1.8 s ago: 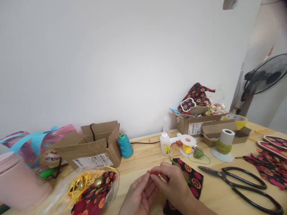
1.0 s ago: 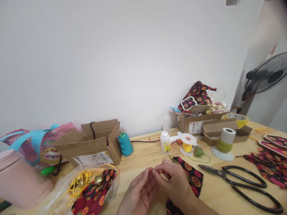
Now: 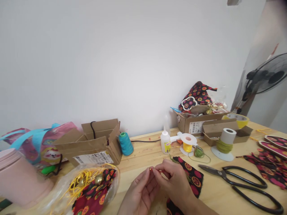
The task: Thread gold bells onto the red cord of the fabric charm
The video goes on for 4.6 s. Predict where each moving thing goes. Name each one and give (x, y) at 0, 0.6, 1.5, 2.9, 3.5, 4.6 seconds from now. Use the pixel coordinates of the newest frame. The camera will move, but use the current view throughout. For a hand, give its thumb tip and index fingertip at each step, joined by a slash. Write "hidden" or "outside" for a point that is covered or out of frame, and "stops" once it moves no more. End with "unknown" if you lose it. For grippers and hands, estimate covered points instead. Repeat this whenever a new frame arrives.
white glue bottle with yellow label: (165, 143) (165, 143) (165, 143) (165, 142) (164, 158) (165, 150)
patterned fabric charm with red cord: (173, 208) (173, 206) (173, 208) (173, 198) (173, 198) (175, 201)
left hand: (151, 171)/(154, 169) (146, 174)/(148, 168) (150, 170)/(152, 168) (145, 166)/(146, 164) (143, 166)/(143, 164) (144, 167)/(144, 166)
right hand: (155, 169)/(153, 173) (154, 164)/(153, 171) (151, 168)/(149, 180) (163, 144)/(166, 132) (162, 144)/(158, 141) (165, 150)/(164, 142)

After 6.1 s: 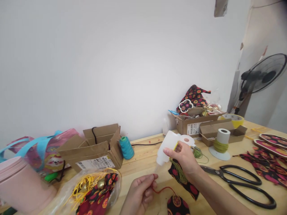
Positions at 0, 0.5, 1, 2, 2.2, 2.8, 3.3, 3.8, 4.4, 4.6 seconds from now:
white glue bottle with yellow label: (167, 148) (166, 151) (166, 151) (164, 156) (164, 156) (167, 151) (165, 154) (165, 154) (165, 155) (162, 157)
left hand: (155, 175)/(158, 177) (155, 176)/(159, 177) (155, 176)/(158, 176) (159, 175)/(162, 181) (159, 175)/(162, 182) (158, 176)/(161, 181) (158, 175)/(161, 188) (158, 176)/(162, 182) stops
right hand: (164, 149)/(166, 145) (162, 153)/(165, 148) (161, 154)/(162, 146) (157, 164)/(162, 156) (157, 164)/(162, 156) (161, 154)/(163, 146) (159, 159)/(162, 150) (159, 161)/(164, 155) (158, 161)/(164, 156) (157, 164)/(162, 157)

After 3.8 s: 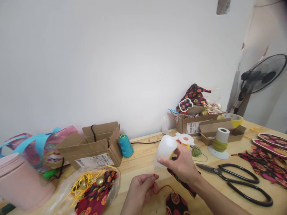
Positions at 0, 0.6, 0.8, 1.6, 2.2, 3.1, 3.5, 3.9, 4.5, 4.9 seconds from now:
white glue bottle with yellow label: (165, 152) (165, 153) (162, 156) (163, 154) (163, 156) (164, 155) (163, 154) (163, 153) (163, 149) (167, 143)
patterned fabric charm with red cord: (176, 204) (177, 205) (176, 205) (176, 205) (176, 204) (176, 205) (176, 205) (177, 204) (173, 196) (172, 197)
left hand: (157, 173)/(161, 180) (157, 174)/(162, 179) (158, 174)/(162, 181) (157, 174)/(161, 179) (157, 174)/(161, 184) (158, 175)/(162, 181) (157, 174)/(161, 178) (157, 173)/(160, 179) (149, 170)/(152, 170) (146, 169)/(148, 168)
right hand: (158, 159)/(164, 153) (158, 159)/(164, 154) (157, 162)/(162, 155) (157, 161)/(163, 156) (155, 164)/(162, 158) (156, 161)/(161, 155) (157, 162)/(162, 155) (157, 161)/(162, 154) (164, 142)/(158, 147) (163, 142)/(163, 141)

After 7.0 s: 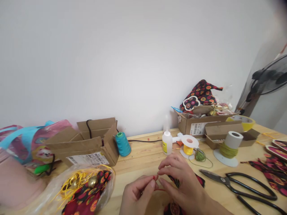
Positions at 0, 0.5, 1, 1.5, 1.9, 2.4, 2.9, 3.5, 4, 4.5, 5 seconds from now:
left hand: (159, 181)/(162, 179) (160, 183)/(167, 185) (159, 178)/(163, 182) (161, 179)/(162, 193) (158, 177)/(157, 195) (156, 174)/(157, 187) (157, 175)/(159, 186) (155, 174)/(157, 182) (156, 176)/(157, 179) (153, 177)/(154, 174) (152, 174)/(150, 173)
right hand: (162, 177)/(157, 176) (164, 176)/(160, 181) (163, 175)/(160, 180) (159, 175)/(157, 185) (157, 174)/(156, 181) (160, 170)/(157, 176) (160, 173)/(160, 180) (164, 168)/(165, 180) (162, 174)/(161, 179) (153, 186)/(147, 172) (153, 179)/(152, 184)

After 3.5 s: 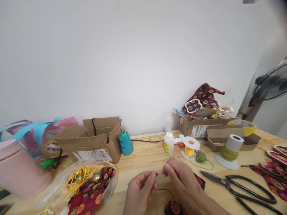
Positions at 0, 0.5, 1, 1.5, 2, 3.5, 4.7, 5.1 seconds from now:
left hand: (158, 172)/(159, 179) (158, 173)/(159, 176) (155, 174)/(156, 171) (154, 171)/(153, 171) (154, 171)/(155, 171) (153, 169)/(152, 172) (142, 164)/(147, 164) (131, 161)/(150, 157)
right hand: (165, 166)/(166, 178) (164, 172)/(163, 177) (155, 183)/(150, 170) (156, 176)/(155, 181) (159, 169)/(154, 172) (156, 172)/(154, 180) (156, 174)/(155, 181) (156, 181)/(150, 182)

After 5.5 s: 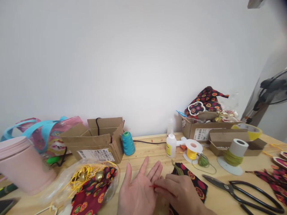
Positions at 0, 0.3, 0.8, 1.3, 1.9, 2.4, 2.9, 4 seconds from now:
patterned fabric charm with red cord: (174, 210) (174, 213) (174, 213) (176, 207) (178, 210) (183, 214) stops
tiny gold bell: hidden hidden hidden (167, 176) (156, 173) (162, 178) (163, 179) (163, 180)
left hand: (133, 162)/(148, 158) (133, 161)/(149, 159) (134, 162)/(151, 157) (160, 176)/(161, 179) (156, 174)/(157, 174) (161, 178)/(161, 176) (164, 181)/(162, 178) (163, 181)/(163, 179)
right hand: (158, 186)/(155, 186) (158, 188)/(155, 189) (157, 190)/(153, 192) (160, 177)/(158, 181) (164, 178)/(163, 187) (170, 180)/(173, 188) (169, 181)/(173, 190) (165, 176)/(167, 186)

